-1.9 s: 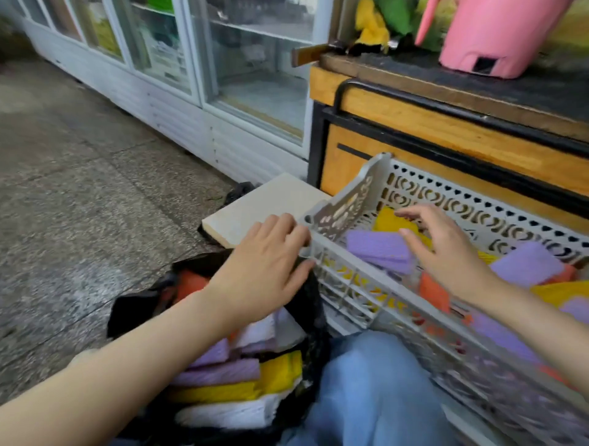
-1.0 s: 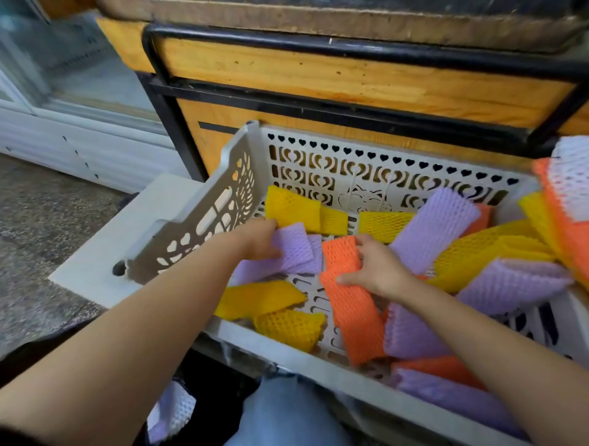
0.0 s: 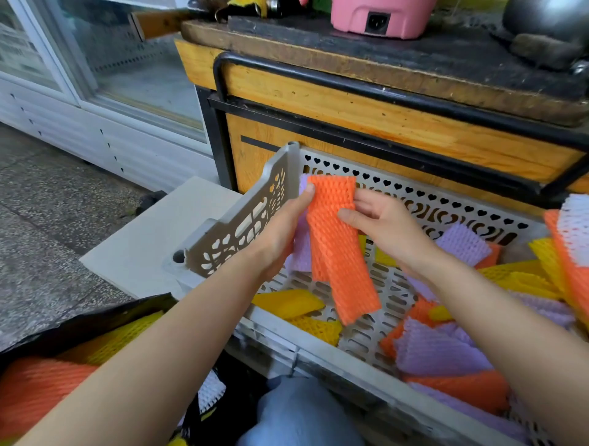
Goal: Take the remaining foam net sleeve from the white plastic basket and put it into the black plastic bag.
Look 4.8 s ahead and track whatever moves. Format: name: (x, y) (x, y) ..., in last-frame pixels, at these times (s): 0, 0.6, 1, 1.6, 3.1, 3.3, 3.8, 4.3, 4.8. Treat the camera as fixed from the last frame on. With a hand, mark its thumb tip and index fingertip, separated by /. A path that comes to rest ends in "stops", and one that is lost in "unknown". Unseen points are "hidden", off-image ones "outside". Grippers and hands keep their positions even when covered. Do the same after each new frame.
black plastic bag: (120, 368) (120, 368) (120, 368) (120, 368) (120, 368) (120, 368) outside outside outside
purple foam net sleeve: (302, 230) (277, 189) (298, 194) (273, 165) (97, 164) (45, 195) (24, 407) (133, 383) (148, 424)
orange foam net sleeve: (348, 267) (353, 240) (322, 230) (290, 183) (158, 178) (126, 192) (56, 354) (146, 338) (64, 394)
orange foam net sleeve: (329, 198) (298, 219) (307, 195) (277, 182) (147, 172) (119, 194) (43, 355) hidden hidden
purple foam net sleeve: (318, 268) (318, 268) (318, 268) (315, 248) (182, 182) (157, 207) (95, 341) (165, 319) (198, 386)
yellow foam net sleeve: hidden hidden hidden hidden (238, 130) (198, 121) (94, 286) (164, 298) (128, 366)
left hand: (317, 183)/(340, 208) (296, 193)/(290, 187) (332, 204)/(332, 201) (288, 190)/(268, 166) (102, 205)/(129, 151) outside outside outside outside
right hand: (335, 211)/(328, 193) (350, 233)/(348, 222) (327, 207)/(320, 197) (312, 241)/(312, 218) (158, 261)/(217, 177) (57, 297)/(160, 189) (53, 420)/(96, 340) (152, 376)/(169, 321) (104, 408)/(99, 382)

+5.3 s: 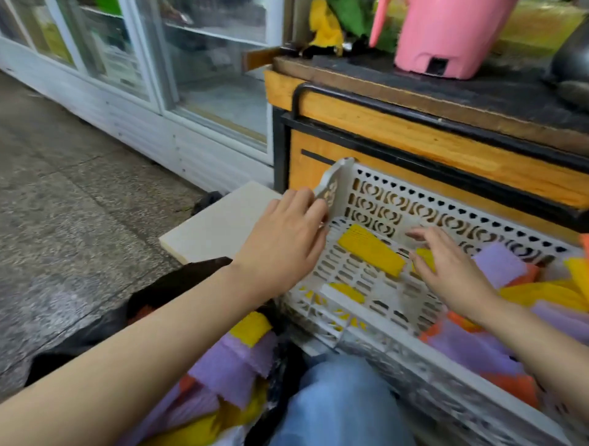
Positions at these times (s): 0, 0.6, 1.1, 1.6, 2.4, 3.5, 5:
yellow foam net sleeve: (371, 250) (379, 252) (391, 232) (394, 227) (340, 205) (347, 215) (412, 251)
yellow foam net sleeve: (423, 260) (433, 266) (435, 234) (406, 215) (342, 209) (353, 216) (418, 252)
yellow foam net sleeve: (346, 292) (346, 292) (346, 292) (346, 292) (359, 264) (364, 216) (430, 254)
yellow foam net sleeve: (362, 313) (362, 313) (362, 313) (362, 313) (362, 313) (362, 313) (431, 259)
purple foam net sleeve: hidden (464, 364) (464, 364) (464, 364) (464, 364) (464, 364) (451, 346)
left hand: (332, 222)/(323, 220) (375, 268)/(390, 247) (390, 229)/(385, 228) (400, 204)/(398, 203) (336, 197)/(325, 189) (361, 209)/(348, 199) (434, 262)/(402, 236)
right hand: (412, 253)/(407, 232) (434, 281)/(439, 249) (430, 239)/(441, 226) (405, 201)/(412, 195) (363, 260)/(361, 254) (363, 290)/(365, 278) (466, 365)/(457, 326)

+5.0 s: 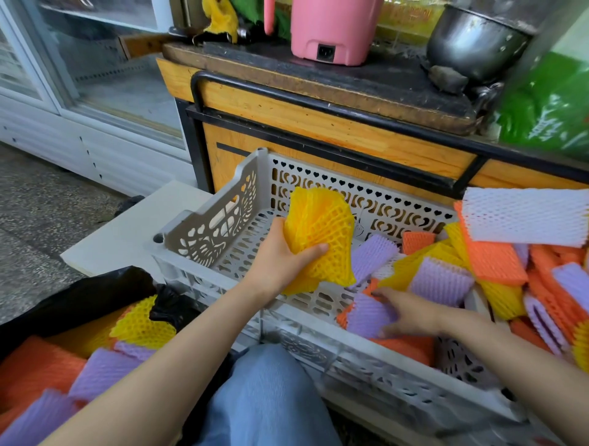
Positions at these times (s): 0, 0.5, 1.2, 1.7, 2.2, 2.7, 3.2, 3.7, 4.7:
black plastic bag: (101, 354) (101, 354) (101, 354) (101, 354) outside (125, 418) (119, 419) (122, 402) (116, 335)
yellow foam net sleeve: (304, 235) (262, 208) outside (60, 321) outside (21, 351) outside outside hidden
yellow foam net sleeve: (311, 235) (271, 208) outside (77, 318) (6, 373) (25, 345) (2, 377) (11, 404) hidden
yellow foam net sleeve: (318, 235) (281, 209) (23, 247) (92, 311) (22, 365) (36, 336) (15, 365) (27, 387) hidden
yellow foam net sleeve: (331, 239) (302, 210) (107, 224) (133, 295) (61, 345) (55, 325) (29, 355) (56, 370) hidden
purple foam net sleeve: (370, 316) (372, 227) (147, 204) (159, 246) (63, 303) (67, 293) (63, 310) hidden hidden
yellow and purple foam net sleeves: (428, 274) (428, 274) (428, 274) (428, 274) hidden hidden hidden hidden (413, 271)
left hand: (327, 242)/(301, 220) (291, 208)/(259, 190) outside/(51, 258) outside outside outside outside outside/(22, 299) (364, 263)/(359, 241)
right hand: (375, 332)/(369, 297) (362, 217)/(374, 216) (1, 319)/(103, 223) (65, 323)/(129, 257) (26, 415)/(40, 328) (55, 346)/(55, 290) (31, 372)/(46, 319) (231, 268)/(225, 243) (422, 266)/(425, 241)

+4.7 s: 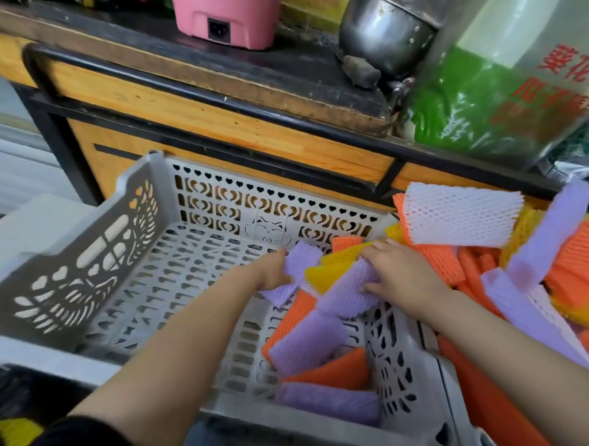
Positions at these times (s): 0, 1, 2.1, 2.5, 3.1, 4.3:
black plastic bag: (37, 400) (37, 400) (37, 400) (37, 400) (37, 400) outside
purple foam net sleeve: (294, 271) (215, 215) (217, 213) (173, 202) outside outside
yellow and purple foam net sleeves: (345, 279) (241, 235) (212, 282) (193, 278) outside outside
purple and orange foam net sleeves: (304, 338) (304, 338) (289, 328) (266, 278) outside outside
left hand: (294, 278)/(288, 252) (242, 223)/(241, 224) (226, 265)/(204, 245) (216, 252)/(202, 244) outside unknown
right hand: (351, 280)/(353, 252) (236, 291)/(243, 230) (295, 310)/(297, 287) (262, 269)/(292, 243) outside/(27, 228) outside

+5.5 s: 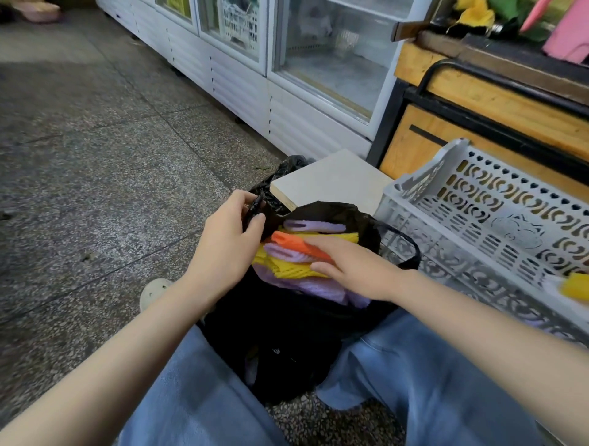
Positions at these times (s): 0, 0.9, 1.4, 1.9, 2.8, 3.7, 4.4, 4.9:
black plastic bag: (294, 303) (369, 254) stops
purple and orange foam net sleeves: (299, 245) (339, 261) stops
purple foam net sleeve: hidden hidden outside outside (560, 240) (507, 229) (538, 201) (528, 199)
white foam net sleeve: outside outside outside outside outside (588, 231) (574, 242) (567, 239)
left hand: (262, 214)/(263, 204) outside outside outside outside (534, 201)/(558, 219) (566, 231)/(565, 221) (562, 229)/(553, 222)
right hand: (307, 263)/(297, 235) outside outside outside outside outside outside outside

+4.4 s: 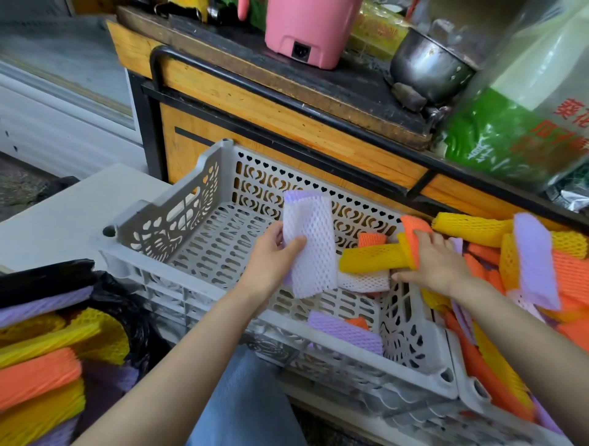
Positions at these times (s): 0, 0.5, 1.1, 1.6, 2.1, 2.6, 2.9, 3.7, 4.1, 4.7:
black plastic bag: (74, 349) (74, 349) (74, 349) (74, 349) (74, 349) (74, 349) (74, 349) (74, 349) outside outside
purple foam net sleeve: (296, 198) (290, 197) (265, 190) (264, 193) (266, 194) (267, 195) (262, 183) outside outside (109, 297)
white foam net sleeve: (311, 245) (307, 242) (269, 213) (268, 214) (270, 215) (272, 214) (273, 202) hidden hidden hidden
orange and yellow foam net sleeves: (416, 244) (378, 219) (296, 227) (297, 225) (299, 227) (300, 226) (296, 214) outside outside outside
yellow foam net sleeve: (371, 258) (371, 258) (359, 260) (345, 238) (344, 291) (350, 222) (319, 208) outside outside (147, 308)
white foam net sleeve: (365, 280) (365, 280) (365, 280) (365, 280) (347, 254) (325, 221) (272, 244) outside outside (87, 414)
left hand: (303, 236)/(304, 223) (300, 234)/(297, 225) (299, 230)/(277, 212) (298, 232)/(274, 213) (300, 233)/(277, 216) (301, 230)/(276, 212) (295, 214)/(278, 200) outside outside (123, 351)/(107, 300)
right hand: (394, 273)/(418, 234) (377, 221)/(384, 194) (353, 247)/(356, 222) (357, 257)/(356, 242) (337, 296)/(344, 271) (341, 227)/(354, 219) (299, 238)/(310, 209) (62, 321)/(97, 259) (122, 305)/(128, 314) (139, 277)/(136, 291)

